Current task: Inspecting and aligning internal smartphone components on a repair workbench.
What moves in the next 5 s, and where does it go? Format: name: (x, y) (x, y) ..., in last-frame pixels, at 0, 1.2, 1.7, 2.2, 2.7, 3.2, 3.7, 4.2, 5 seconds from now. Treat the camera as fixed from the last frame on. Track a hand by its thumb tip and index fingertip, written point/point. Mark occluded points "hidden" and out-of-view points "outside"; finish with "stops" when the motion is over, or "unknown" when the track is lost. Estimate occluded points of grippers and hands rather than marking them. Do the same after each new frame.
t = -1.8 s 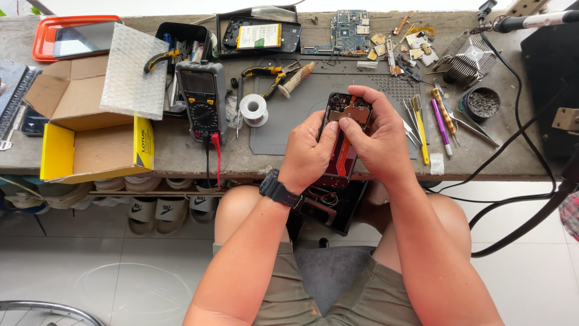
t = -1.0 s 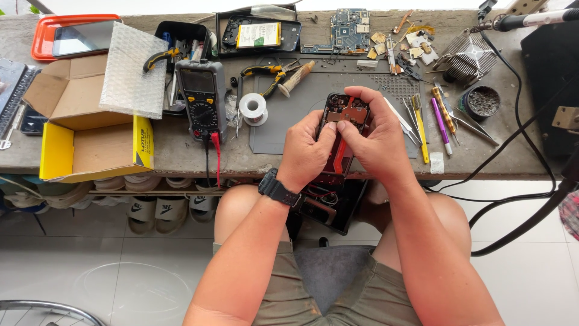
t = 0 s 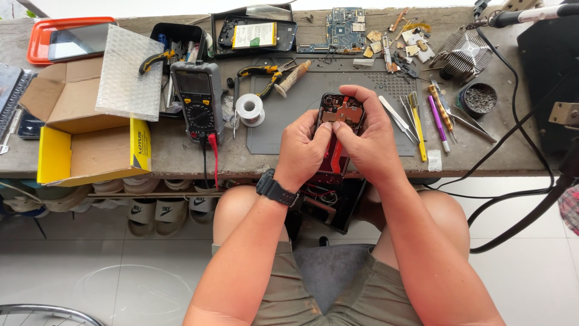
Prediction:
opened smartphone chassis: (336, 139) (330, 111) (318, 111) (304, 114) (291, 124) (306, 143) (302, 144) (298, 135) (306, 120)
phone battery with yellow edges: (254, 35) (254, 35) (254, 35) (254, 35) (254, 35) (244, 39) (244, 30) (320, 5) (381, 105)
left hand: (325, 124)/(335, 120) (339, 115)/(323, 87) (317, 105)/(307, 88) (299, 99)/(295, 88) (289, 114)/(282, 95) (301, 129)/(304, 114) (300, 132)/(303, 116) (292, 123)/(289, 106) (298, 111)/(294, 94)
right hand: (337, 123)/(343, 88) (353, 122)/(347, 103) (341, 126)/(337, 106) (324, 120)/(319, 109) (316, 111)/(309, 113) (246, 50)/(245, 29) (244, 33)/(248, 35) outside (373, 97)/(386, 82)

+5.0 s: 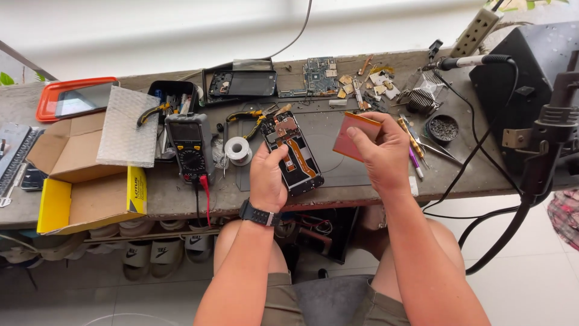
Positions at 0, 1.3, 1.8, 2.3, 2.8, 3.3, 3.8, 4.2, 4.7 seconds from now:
opened smartphone chassis: (291, 153) (288, 152) (291, 150) (305, 154) (329, 144) (354, 129) (355, 125) (357, 126) (347, 133)
phone battery with yellow edges: (356, 137) (342, 150) (350, 138) (336, 143) (356, 131) (381, 119) (385, 116) (387, 118) (375, 123)
left hand: (284, 146)/(279, 131) (282, 146)/(278, 128) (290, 150)/(283, 133) (301, 142)/(302, 132) (326, 161)/(302, 131) (354, 214)/(339, 166) (314, 223)/(314, 180) (339, 225)/(328, 175) (297, 203)/(280, 174)
right hand: (348, 130)/(357, 117) (352, 129)/(326, 133) (351, 130)/(335, 127) (320, 158)/(322, 126) (336, 145)/(342, 110) (357, 136)/(369, 96) (362, 130)/(375, 94) (364, 131)/(377, 95) (354, 138)/(366, 101)

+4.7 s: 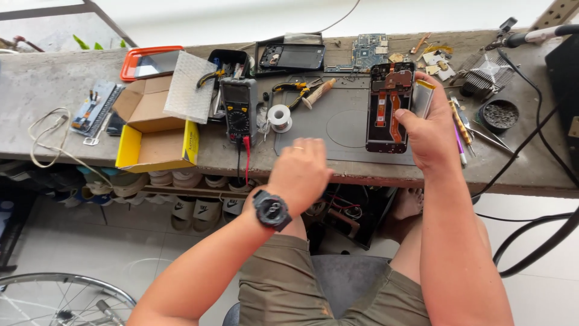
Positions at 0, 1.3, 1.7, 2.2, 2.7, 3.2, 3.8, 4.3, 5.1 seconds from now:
opened smartphone chassis: (390, 108) (357, 117) (337, 111) (347, 105) stops
phone battery with yellow edges: (422, 100) (383, 101) (411, 95) (418, 98) (413, 100) (393, 93) (361, 110) (360, 110) (354, 109)
left hand: (330, 174)/(317, 143) (355, 107)/(358, 102) (336, 98)/(340, 91) (352, 104)/(349, 88) (336, 97)/(343, 92) (309, 92)/(349, 86) (316, 91)/(350, 85) stops
right hand: (396, 114)/(414, 75) (362, 118)/(374, 82) (445, 71)/(396, 77) (439, 88)/(402, 86) (439, 93)/(400, 92) (380, 114)/(405, 77) (351, 125)/(362, 98) (350, 127)/(360, 99) (346, 126)/(356, 102)

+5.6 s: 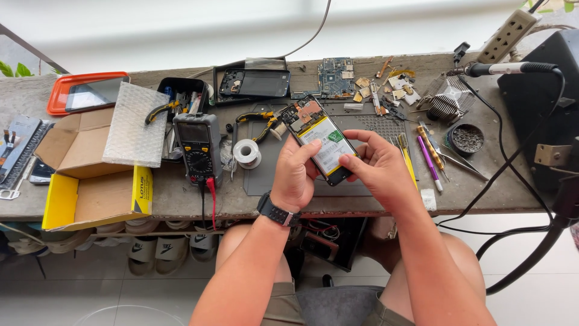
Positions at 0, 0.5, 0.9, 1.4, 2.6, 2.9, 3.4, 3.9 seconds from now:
opened smartphone chassis: (319, 139) (331, 146) (349, 168) (348, 169) (348, 166) (344, 167) (332, 166) (312, 164)
phone battery with yellow edges: (327, 147) (336, 157) (349, 179) (347, 180) (347, 178) (345, 177) (333, 176) (313, 175)
left hand: (318, 140)/(314, 123) (334, 149)/(332, 126) (351, 169)/(357, 147) (346, 171)/(354, 153) (345, 168)/(354, 149) (342, 167)/(349, 149) (334, 166)/(339, 144) (310, 163)/(312, 144)
right hand: (343, 157)/(346, 134) (355, 146)/(352, 139) (370, 133)/(370, 122) (364, 145)/(370, 123) (359, 144)/(368, 119) (357, 144)/(364, 120) (342, 141)/(349, 112) (318, 141)/(317, 114)

